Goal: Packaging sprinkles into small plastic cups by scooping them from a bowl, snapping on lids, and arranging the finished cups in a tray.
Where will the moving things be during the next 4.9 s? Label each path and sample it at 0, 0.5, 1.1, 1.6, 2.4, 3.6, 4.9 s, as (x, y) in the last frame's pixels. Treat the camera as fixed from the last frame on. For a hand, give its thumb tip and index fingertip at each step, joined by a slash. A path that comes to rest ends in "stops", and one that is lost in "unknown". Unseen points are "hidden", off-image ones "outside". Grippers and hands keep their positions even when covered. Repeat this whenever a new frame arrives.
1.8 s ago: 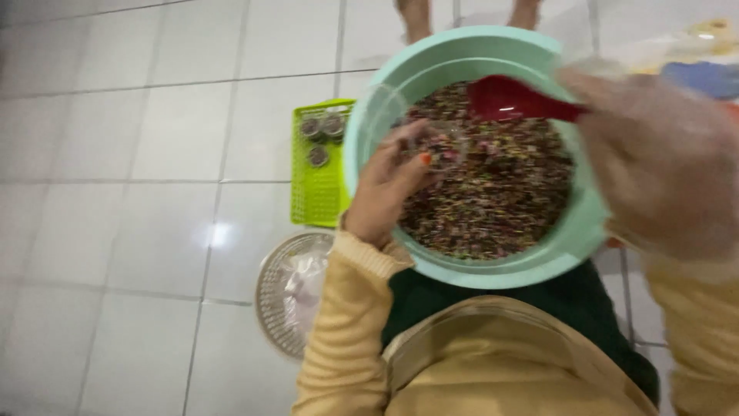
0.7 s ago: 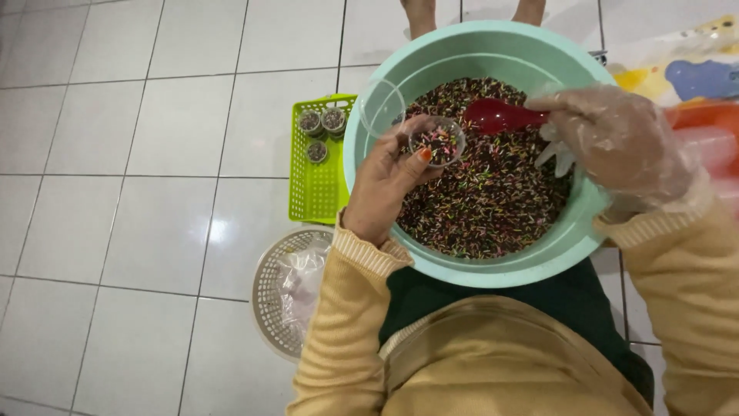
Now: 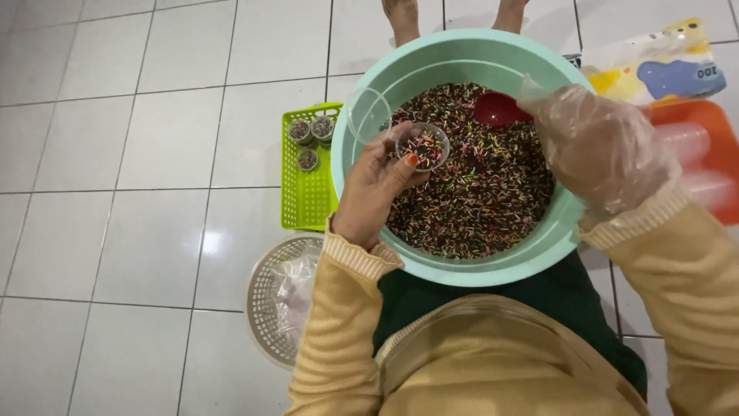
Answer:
red plastic spoon: (503, 110) (497, 112) (493, 106) (492, 110) (482, 104) (473, 100) (477, 121)
right hand: (546, 107)/(521, 101) (551, 102)/(529, 97) (539, 107)/(515, 98) (542, 101)/(520, 98) (529, 97)/(505, 88) (511, 104)/(506, 100) (517, 109)/(491, 107)

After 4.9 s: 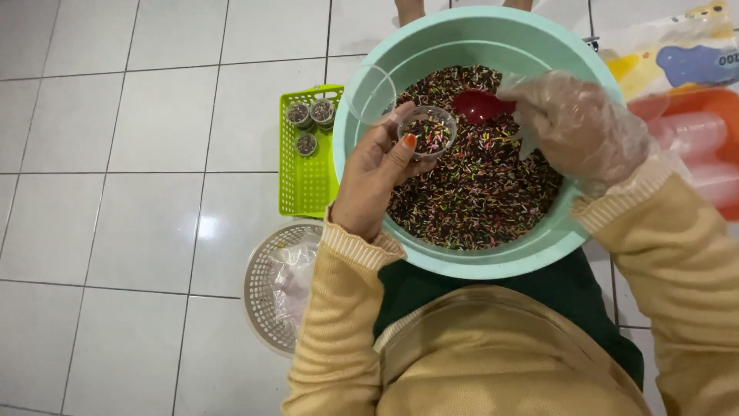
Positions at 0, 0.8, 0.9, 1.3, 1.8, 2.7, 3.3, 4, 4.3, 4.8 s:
red plastic spoon: (484, 106) (464, 109) (455, 125) (491, 85) (492, 108) (493, 107) (501, 88) (487, 109) (494, 104) (460, 103)
right hand: (526, 94)/(499, 92) (556, 119)/(515, 105) (546, 126)/(502, 110) (554, 78)/(532, 73) (552, 106)/(530, 96) (544, 102)/(520, 95) (576, 75)/(546, 71) (538, 103)/(514, 100) (555, 121)/(528, 91) (536, 100)/(500, 93)

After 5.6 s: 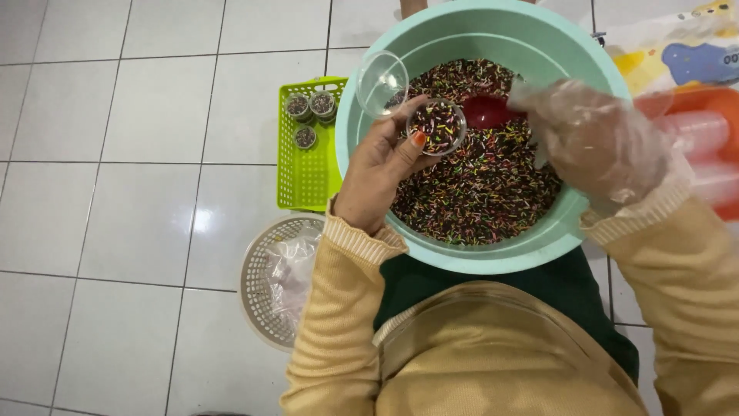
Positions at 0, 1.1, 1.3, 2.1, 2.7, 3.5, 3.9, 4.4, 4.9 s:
red plastic spoon: (491, 112) (484, 106) (482, 108) (469, 97) stops
small clear plastic cup with hinged lid: (436, 127) (448, 131) (450, 138) (501, 203) (497, 219) (505, 240) (497, 240) (520, 261) (508, 235)
left hand: (422, 137)/(425, 99) (430, 139)/(443, 107) (433, 143)/(444, 113) (485, 193)/(491, 168) (463, 194)/(492, 169) (483, 230)/(507, 195) (476, 238)/(486, 195) (496, 255)/(511, 214) (481, 223)/(489, 192)
right hand: (541, 95)/(512, 96) (532, 121)/(508, 110) (529, 137)/(509, 117) (518, 159)/(491, 137) (547, 199)/(530, 182) (547, 269)/(536, 238) (541, 272)/(514, 226) (562, 273)/(530, 240) (536, 243)/(523, 207)

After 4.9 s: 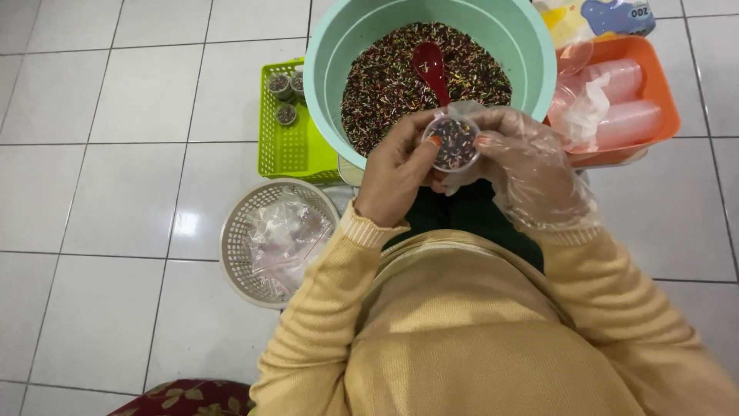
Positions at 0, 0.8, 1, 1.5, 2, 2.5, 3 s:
small clear plastic cup with hinged lid: (451, 143) (457, 73) (458, 67) (438, 51) (446, 71) (443, 74) (442, 80)
left hand: (430, 137)/(437, 114) (445, 62)/(436, 63) (443, 60)/(436, 60) (427, 44)/(420, 50) (434, 50)/(431, 53) (428, 58)/(435, 47) (423, 68)/(431, 42)
right hand: (468, 135)/(461, 115) (461, 32)/(463, 42) (470, 36)/(462, 40) (451, 49)/(435, 32) (462, 57)/(457, 54) (478, 56)/(457, 54) (450, 65)/(447, 60)

